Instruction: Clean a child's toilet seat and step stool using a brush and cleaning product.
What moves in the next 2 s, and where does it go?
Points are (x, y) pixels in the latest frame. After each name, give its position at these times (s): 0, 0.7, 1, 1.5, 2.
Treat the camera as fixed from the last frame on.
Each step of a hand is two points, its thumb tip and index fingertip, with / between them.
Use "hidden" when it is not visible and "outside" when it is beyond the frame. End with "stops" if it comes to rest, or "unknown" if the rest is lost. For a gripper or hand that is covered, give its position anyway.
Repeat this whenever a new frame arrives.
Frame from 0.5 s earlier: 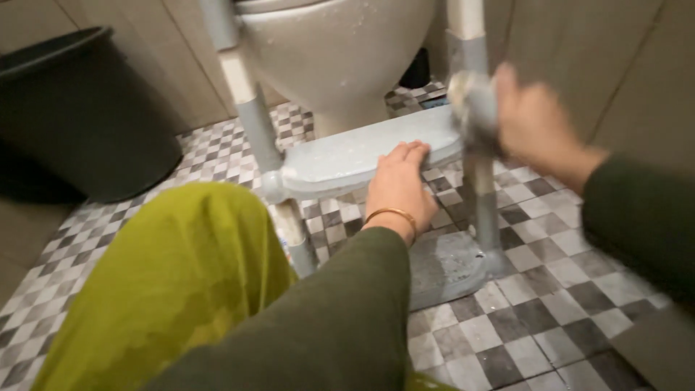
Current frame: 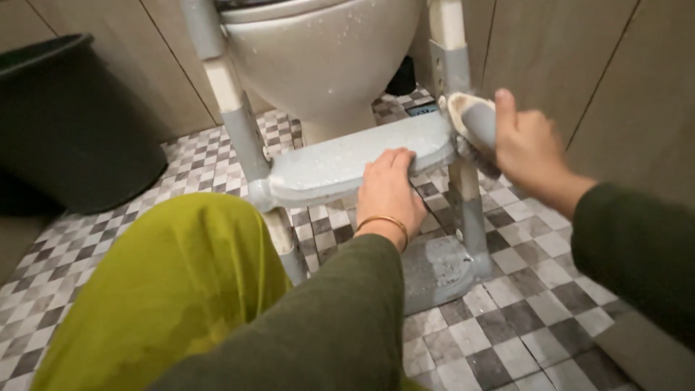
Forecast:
grey and white scrub brush: (478, 130) (468, 142) (442, 137) (421, 108) (419, 100)
left hand: (408, 192)/(412, 155) (412, 193)/(416, 154) (369, 180)/(355, 149) (364, 177)/(359, 155) (362, 184)/(348, 153)
right hand: (501, 93)/(499, 134) (478, 114)/(482, 148) (441, 107)/(462, 133) (383, 93)/(410, 103) (410, 67)/(418, 88)

